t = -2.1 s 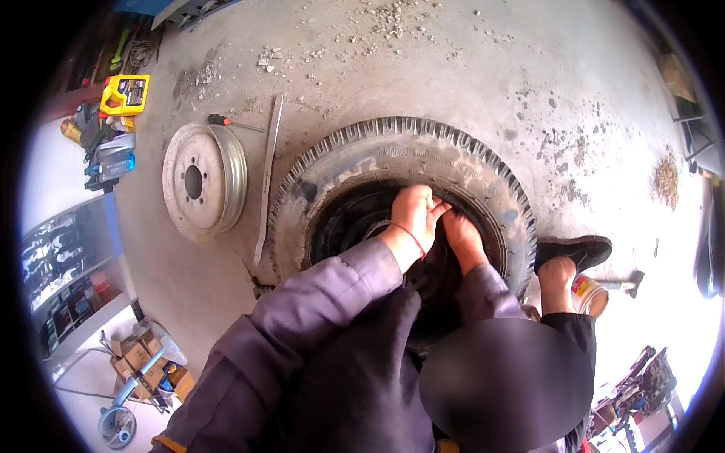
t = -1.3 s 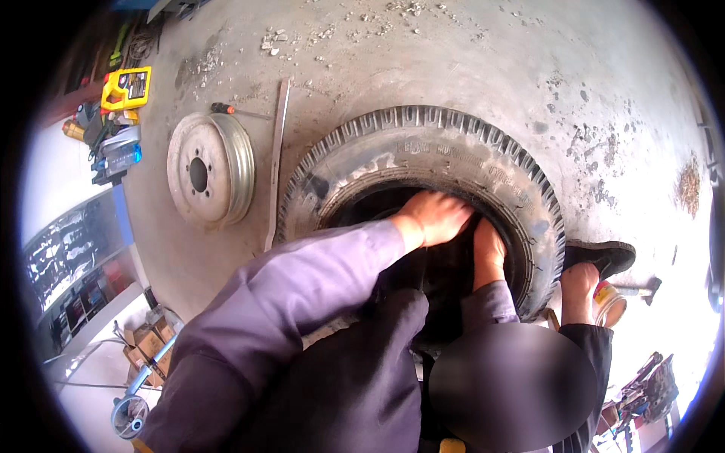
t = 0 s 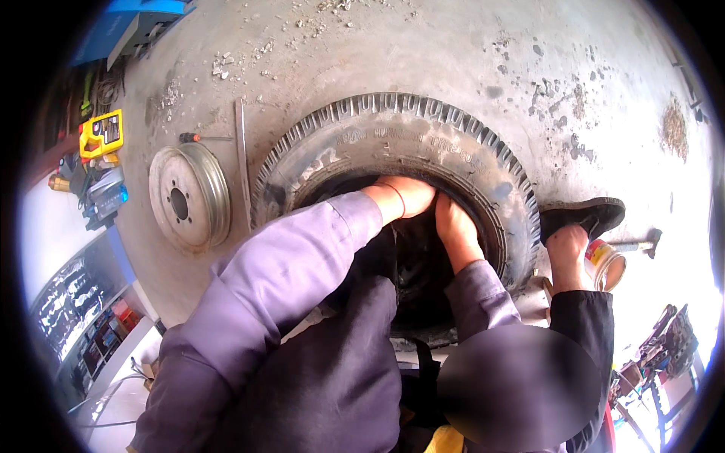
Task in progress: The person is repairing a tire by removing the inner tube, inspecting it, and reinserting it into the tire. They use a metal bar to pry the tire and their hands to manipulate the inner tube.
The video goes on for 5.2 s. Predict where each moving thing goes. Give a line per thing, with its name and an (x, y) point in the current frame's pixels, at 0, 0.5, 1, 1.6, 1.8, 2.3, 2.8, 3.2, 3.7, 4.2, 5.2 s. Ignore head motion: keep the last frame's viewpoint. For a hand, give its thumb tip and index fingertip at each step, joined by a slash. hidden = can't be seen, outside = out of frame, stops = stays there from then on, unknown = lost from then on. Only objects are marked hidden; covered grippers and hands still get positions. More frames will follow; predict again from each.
worn tire with black steel rim: (399, 222) (401, 225) (399, 226) (396, 228) (396, 227) (405, 223) (415, 213) (386, 191) (406, 206) (367, 338) (297, 433)
left hand: (441, 179)/(441, 170) (446, 178)/(448, 173) (428, 187)/(439, 175) (424, 181)/(437, 170) (419, 190)/(436, 177) (429, 203)/(430, 191) (364, 255)/(379, 218) (251, 438)/(241, 431) (194, 404)/(188, 398) (362, 334)/(384, 283) (181, 445)/(215, 406)
right hand: (439, 199)/(442, 184) (437, 196)/(443, 185) (434, 191)/(439, 183) (432, 184)/(444, 173) (436, 183)/(448, 170) (441, 193)/(451, 183) (452, 177)/(456, 167) (417, 154)/(418, 139) (455, 169)/(465, 151) (359, 336)/(361, 313) unknown

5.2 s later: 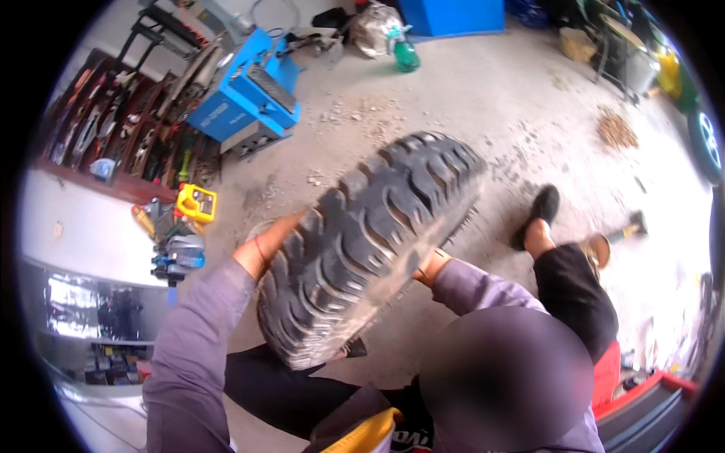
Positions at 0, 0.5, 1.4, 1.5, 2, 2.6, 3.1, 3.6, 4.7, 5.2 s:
worn tire with black steel rim: (372, 249) (394, 258) (342, 206) (340, 201) (360, 184) (365, 195) (370, 211) (382, 207) (377, 176) (376, 174)
left hand: (317, 214)/(342, 217) (388, 236)/(402, 233) (271, 183)/(283, 182) (272, 175)/(279, 171) (334, 210)/(338, 188) (356, 221)/(358, 189) (342, 227)/(350, 203) (369, 238)/(378, 222) (371, 195)/(361, 160) (376, 211)/(369, 177)

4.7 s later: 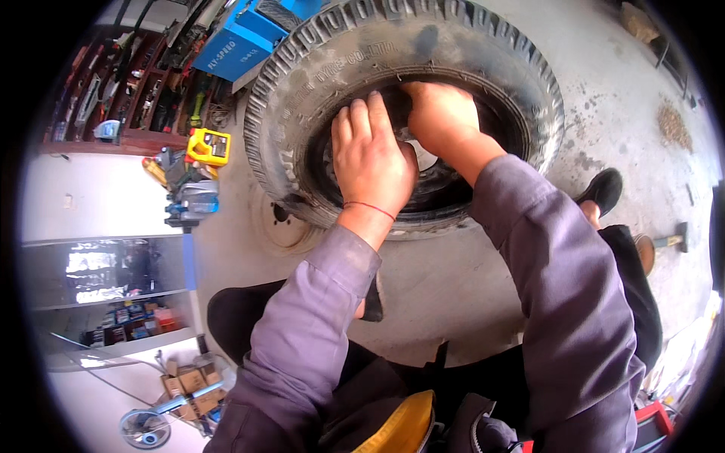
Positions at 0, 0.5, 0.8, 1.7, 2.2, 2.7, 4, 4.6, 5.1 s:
worn tire with black steel rim: (404, 116) (403, 113) (407, 114) (411, 125) (396, 138) (395, 148) (381, 152) (385, 148) (383, 144)
left hand: (395, 142)/(381, 94) (401, 164)/(392, 117) (405, 148)/(391, 95) (414, 143)/(416, 107) (397, 145)/(395, 108) (373, 261)/(390, 242) (314, 18)/(310, 30) (300, 15)/(296, 27) (264, 67)/(261, 50)
right hand: (420, 107)/(405, 87) (442, 115)/(431, 97) (442, 117)/(435, 98) (463, 127)/(450, 106) (446, 124)/(435, 99) (431, 185)/(429, 164) (429, 143)/(388, 115) (418, 138)/(390, 109) (417, 137)/(391, 113)

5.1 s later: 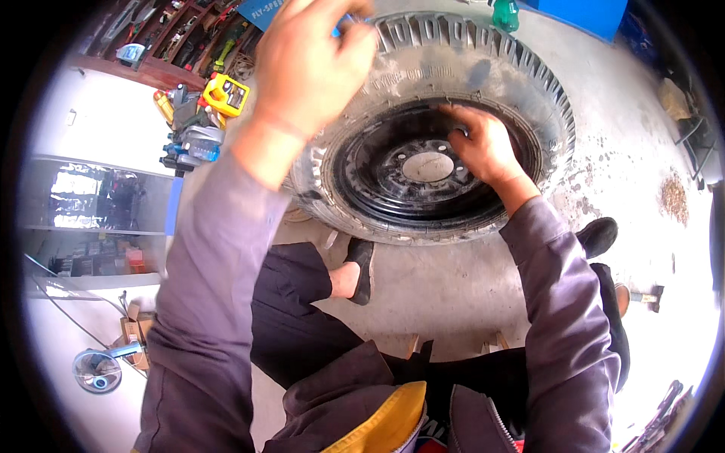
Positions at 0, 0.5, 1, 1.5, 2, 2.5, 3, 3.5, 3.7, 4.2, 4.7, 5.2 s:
worn tire with black steel rim: (425, 130) (444, 130) (441, 128) (443, 139) (444, 140) (449, 139) (442, 138) (446, 141) (440, 139) (481, 135) (483, 213) (466, 204)
left hand: (372, 20)/(369, 5) (454, 10)/(430, 16) (455, 11)/(429, 19) (451, 1)/(420, 8) outside/(402, 6) outside/(405, 6) outside/(395, 7) (493, 10)/(457, 17) outside/(419, 3) (511, 189)/(508, 192) (483, 225)/(477, 226) (506, 235)/(503, 227)
right hand: (457, 133)/(441, 105) (456, 139)/(443, 112) (448, 130)/(450, 121) (450, 143)/(457, 116) (438, 134)/(448, 131) (435, 121)/(443, 124) (487, 171)/(488, 164) (556, 48)/(547, 50) (529, 37)/(533, 54) (611, 78)/(596, 98) (595, 263)/(574, 256) (566, 229)/(568, 228)

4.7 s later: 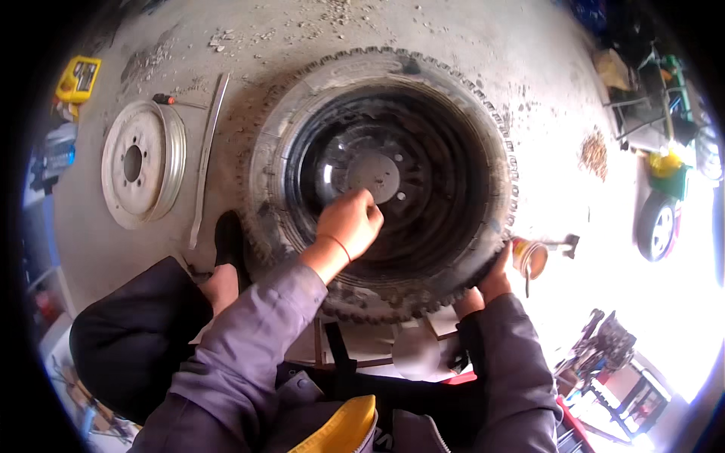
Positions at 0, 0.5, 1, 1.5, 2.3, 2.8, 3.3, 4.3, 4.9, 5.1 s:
worn tire with black steel rim: (379, 183) (356, 172) (358, 171) (361, 169) (369, 171) (370, 170) (365, 171) (355, 173) (351, 188) (361, 183)
left hand: (383, 210)/(374, 209) (410, 208)/(405, 199) (409, 200)/(410, 198) (411, 200)/(408, 200) (409, 201)/(407, 198) (405, 203)/(402, 201) (407, 201)/(405, 198) (361, 267)/(356, 262) (332, 266)/(325, 248) (364, 278)/(352, 252)
right hand: (515, 239)/(489, 227) (485, 203)/(485, 199) (471, 208)/(468, 203) (469, 205)/(467, 204) (473, 201)/(471, 203) (469, 205)/(470, 207) (470, 202)/(472, 204) (473, 195)/(475, 197) (615, 295)/(605, 260) (595, 312)/(589, 287)

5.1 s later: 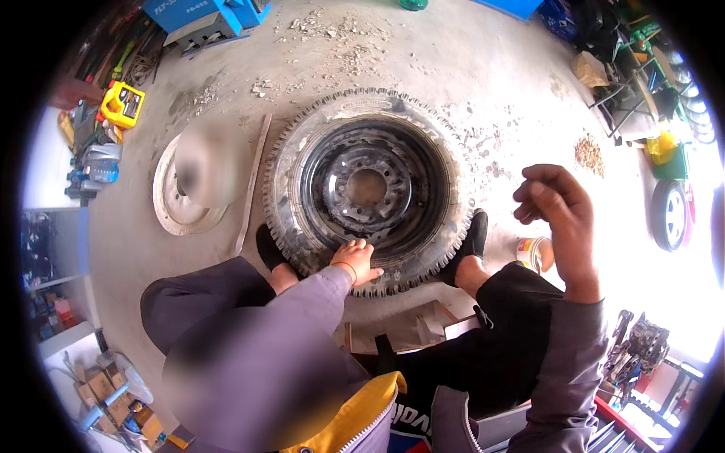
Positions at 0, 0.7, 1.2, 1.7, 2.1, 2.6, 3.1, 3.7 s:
worn tire with black steel rim: (369, 191) (366, 194) (367, 197) (382, 188) (379, 192) (377, 190) (383, 203) (385, 177)
left hand: (378, 271)/(367, 252) (373, 266)/(360, 257) (388, 269)/(370, 269) (403, 231)/(403, 219) (267, 202)/(263, 215) (281, 202)/(276, 215) (306, 161)/(283, 141) (316, 163)/(281, 139)
right hand: (535, 188)/(524, 175) (504, 194)/(492, 171) (497, 180)/(490, 161) (490, 158)/(483, 150) (460, 203)/(479, 201) (472, 214)/(488, 209) (488, 210)/(494, 213) (483, 163)/(480, 178)

